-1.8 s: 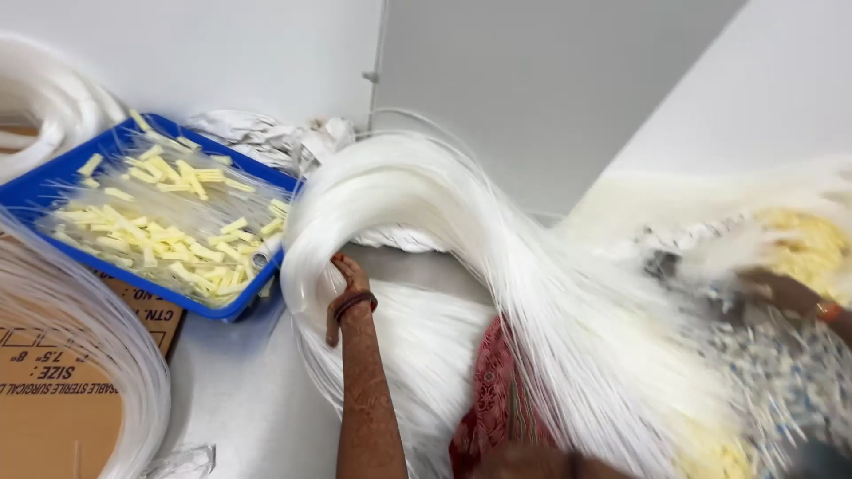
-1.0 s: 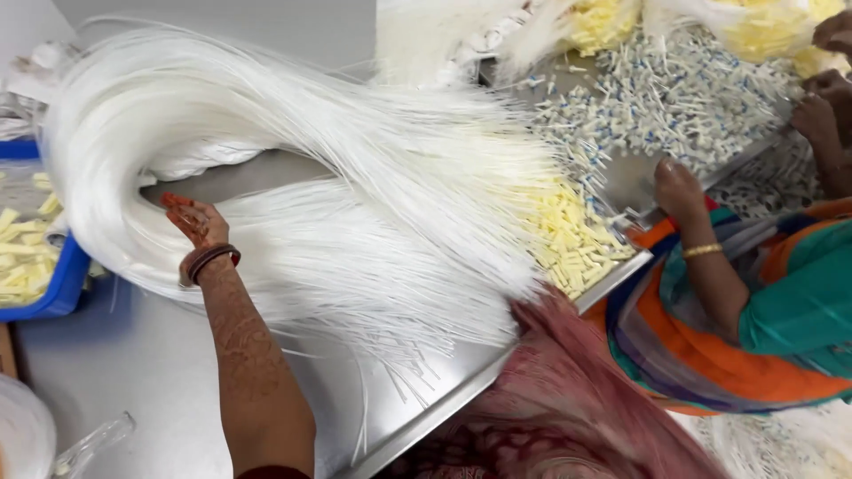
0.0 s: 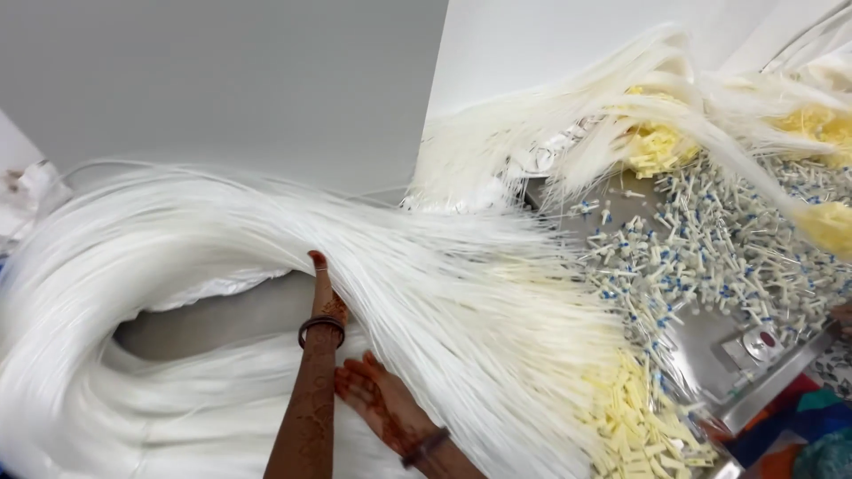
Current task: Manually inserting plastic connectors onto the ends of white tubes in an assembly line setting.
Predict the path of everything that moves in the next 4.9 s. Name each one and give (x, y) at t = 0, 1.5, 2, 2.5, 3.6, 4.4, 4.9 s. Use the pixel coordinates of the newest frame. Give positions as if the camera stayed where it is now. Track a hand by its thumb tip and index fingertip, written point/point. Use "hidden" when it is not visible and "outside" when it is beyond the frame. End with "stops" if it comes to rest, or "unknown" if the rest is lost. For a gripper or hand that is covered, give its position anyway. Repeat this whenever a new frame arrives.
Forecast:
large bundle of white tubes: (253, 226) (123, 280) outside (60, 232) (275, 206) (270, 309) (264, 314)
pile of yellow connectors: (639, 423) (639, 423) (639, 423) (639, 423) (639, 423) (639, 423) (620, 409)
left hand: (313, 250)/(325, 268) outside outside (40, 434)/(136, 419) (334, 291)/(366, 301) (388, 250)/(385, 254) (380, 232)/(388, 270)
right hand: (367, 361)/(350, 365) (169, 422)/(206, 366) outside (68, 406)/(88, 348) (521, 372)/(521, 361) (466, 210)/(469, 240) (512, 361)/(521, 328)

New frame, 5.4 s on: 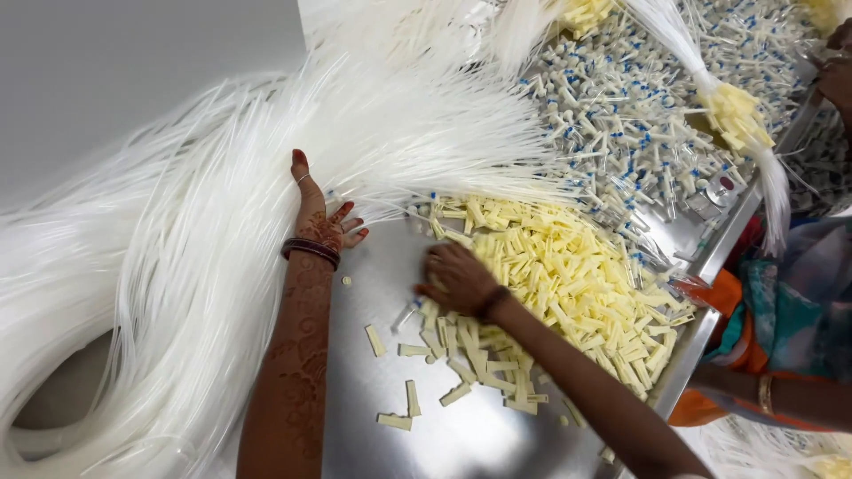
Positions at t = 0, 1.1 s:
large bundle of white tubes: (180, 253) (327, 224)
pile of yellow connectors: (552, 293) (675, 321)
left hand: (292, 155)/(320, 193) (500, 315)/(469, 283)
right hand: (406, 286)/(420, 270) (599, 282)/(637, 280)

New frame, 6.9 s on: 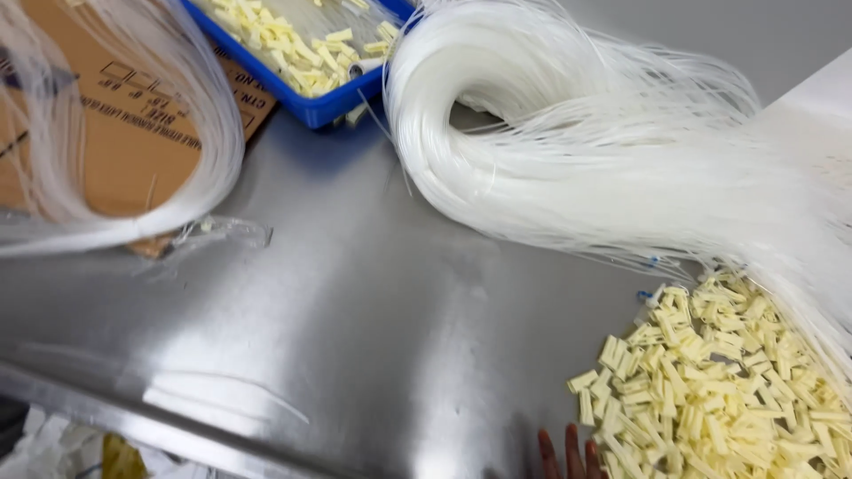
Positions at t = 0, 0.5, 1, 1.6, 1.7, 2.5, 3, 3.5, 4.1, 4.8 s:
small bundle of white tubes: hidden hidden hidden hidden hidden (473, 167) (311, 108) (245, 303) (253, 235) (230, 275)

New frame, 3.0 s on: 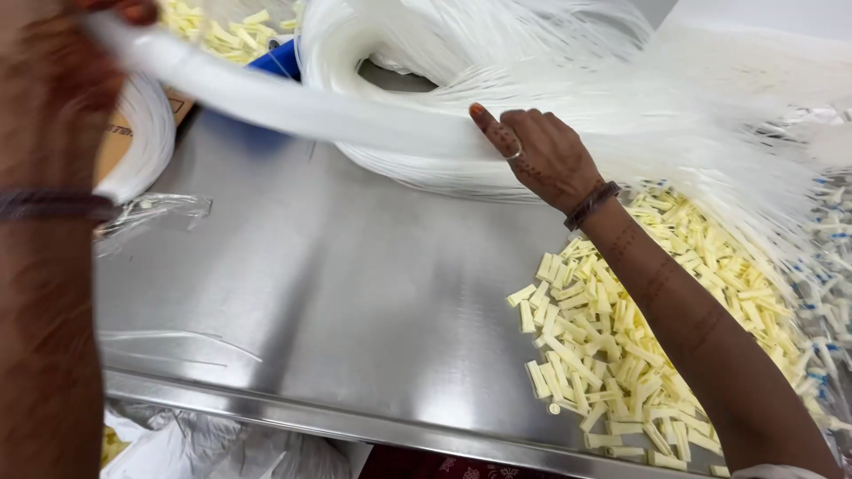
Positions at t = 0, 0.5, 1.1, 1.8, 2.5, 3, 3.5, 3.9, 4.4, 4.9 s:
small bundle of white tubes: (266, 100) (223, 305) (237, 239) (213, 279) (233, 261) (315, 296) stops
yellow plastic connector: hidden hidden hidden hidden hidden (558, 342) (609, 370) (641, 383) (621, 379) (614, 380)
single white tube: hidden hidden hidden hidden hidden hidden (425, 342) (440, 363) (419, 376) (413, 391)
left hand: (106, 41)/(123, 48) (220, 271)/(173, 250) (154, 191)/(122, 160) (191, 278)/(147, 266) (147, 233)/(126, 205) (464, 338)/(466, 329) (472, 342)/(480, 334) (525, 418)/(536, 396) (514, 425)/(519, 402) (509, 419)/(514, 396)
right hand: (509, 133)/(474, 114) (463, 295)/(454, 252) (469, 285)/(461, 255) (334, 294)/(345, 256) (509, 261)/(503, 233) (511, 371)/(520, 362) (529, 425)/(525, 399) (599, 423)/(598, 405) (584, 423)/(597, 402) (585, 425)/(603, 404)

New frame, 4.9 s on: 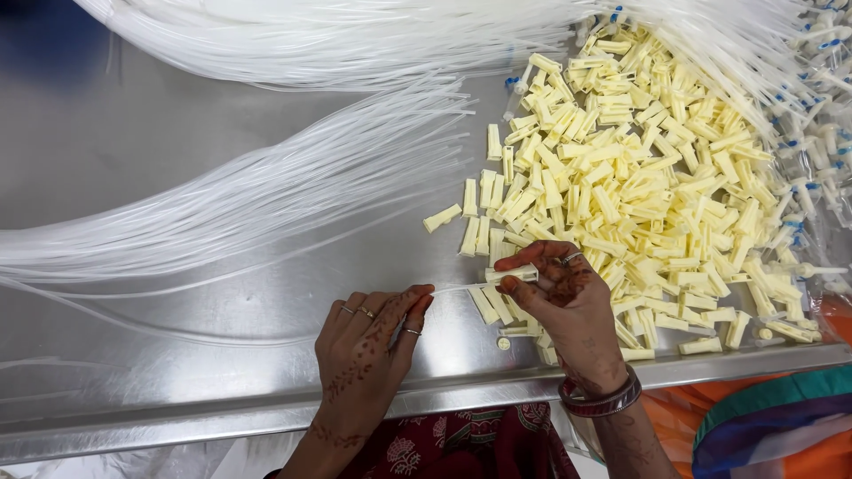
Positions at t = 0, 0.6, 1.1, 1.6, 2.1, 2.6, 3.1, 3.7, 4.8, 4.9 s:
yellow plastic connector: (511, 274) (509, 270) (506, 269) (271, 321) (197, 391) stops
yellow plastic connector: (442, 217) (442, 217) (442, 217) (442, 217) (466, 210) (546, 234) (482, 275) (240, 385) stops
single white tube: (266, 342) (265, 345) (266, 341) (338, 309) (290, 344) stops
single white tube: hidden hidden hidden hidden (215, 288) (263, 313) (293, 325) (294, 355) stops
left hand: (427, 307)/(425, 284) (431, 311)/(432, 284) (430, 313)/(434, 288) (245, 342)/(257, 305) (396, 235)/(399, 219) (445, 286)/(440, 265) (444, 301)/(454, 269) (254, 336)/(249, 280) (453, 288)/(448, 271) (452, 289)/(448, 272)
right hand: (512, 285)/(530, 257) (513, 279)/(527, 250) (512, 279)/(524, 248) (492, 298)/(464, 295) (472, 237)/(450, 212) (532, 241)/(554, 205) (470, 282)/(476, 266) (521, 245)/(506, 231) (561, 248)/(588, 214) (557, 250)/(579, 220)

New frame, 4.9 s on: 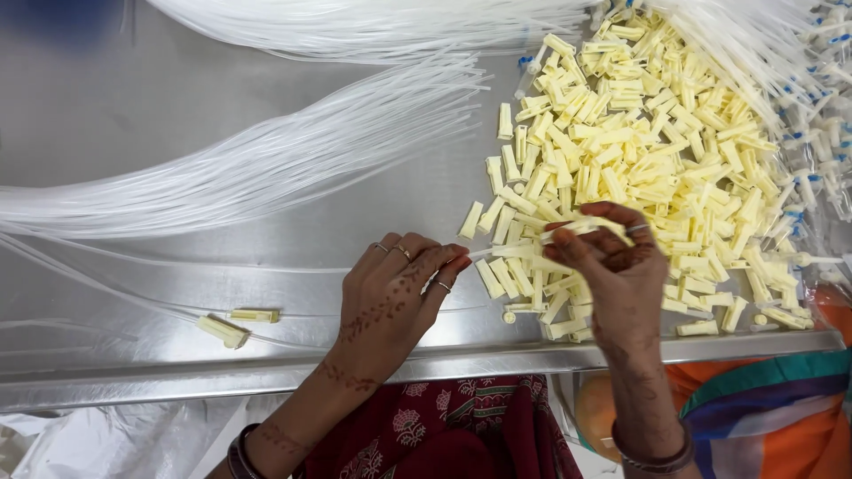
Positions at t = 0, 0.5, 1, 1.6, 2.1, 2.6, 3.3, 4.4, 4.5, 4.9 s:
yellow plastic connector: (570, 230) (534, 241) (289, 315) (277, 330) stops
yellow plastic connector: hidden hidden hidden (537, 179) (572, 229) (508, 256) hidden (242, 295) stops
yellow plastic connector: hidden hidden hidden hidden hidden hidden hidden (505, 183) (575, 158) (557, 184)
single white tube: (280, 269) (288, 280) (348, 316) (182, 303) stops
single white tube: hidden hidden hidden (272, 239) (309, 285) (317, 294) (301, 297) stops
single white tube: hidden hidden hidden hidden hidden hidden (394, 171) (302, 219) (300, 223) (302, 240)
left hand: (463, 271)/(459, 254) (456, 279)/(455, 262) (264, 308)/(259, 279) (411, 224)/(414, 215) (473, 268)/(471, 245) (466, 285)/(479, 253) (385, 189)/(379, 172) (460, 196)/(463, 182) (466, 201)/(469, 186) (465, 228)/(469, 209)
right hand: (566, 236)/(587, 208) (526, 246)/(533, 223) (542, 285)/(524, 293) (511, 215)/(515, 174) (569, 232)/(585, 214) (513, 260)/(518, 244) (555, 170)/(514, 159) (512, 201)/(510, 186) (560, 182)/(565, 147) (568, 190)/(577, 165)

